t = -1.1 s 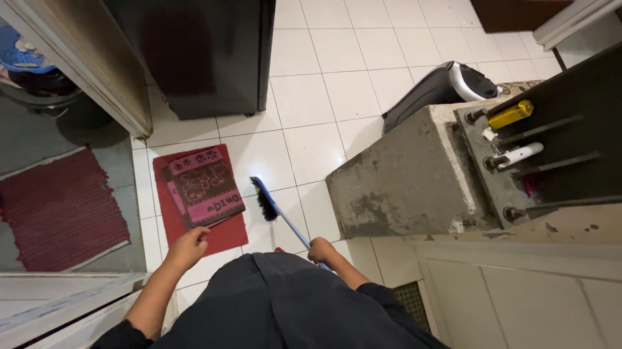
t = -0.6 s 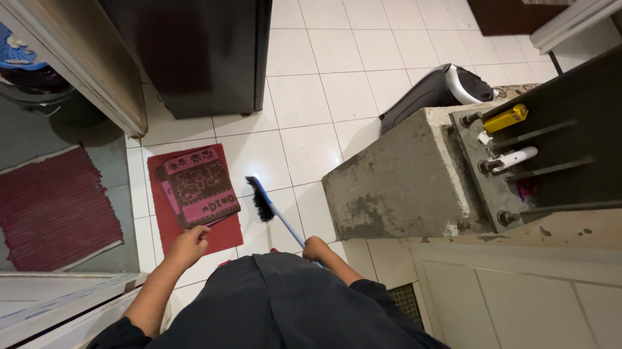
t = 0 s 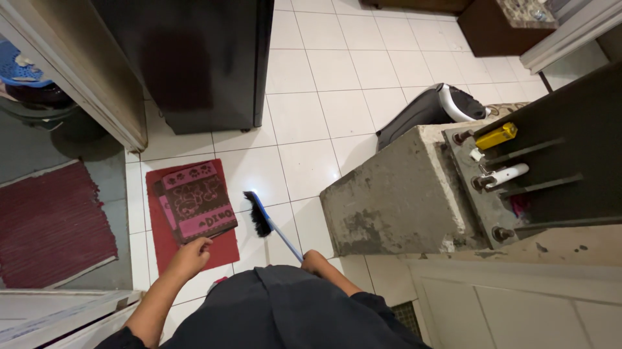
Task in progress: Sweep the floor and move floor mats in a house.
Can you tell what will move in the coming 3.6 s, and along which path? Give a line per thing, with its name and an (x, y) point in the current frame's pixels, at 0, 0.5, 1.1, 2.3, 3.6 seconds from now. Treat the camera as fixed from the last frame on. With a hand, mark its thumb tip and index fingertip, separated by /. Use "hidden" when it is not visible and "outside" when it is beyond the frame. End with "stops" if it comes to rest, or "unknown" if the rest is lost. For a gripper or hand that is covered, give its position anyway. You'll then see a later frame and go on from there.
blue broom with black bristles: (276, 230) (276, 229) (277, 228) (281, 220) (251, 225)
left hand: (207, 251)/(211, 241) (205, 254)/(208, 244) (202, 258)/(204, 248) stops
right hand: (303, 269)/(304, 264) (304, 269)/(305, 264) (305, 270)/(306, 268) (305, 270)/(308, 265) (293, 270)/(291, 254)

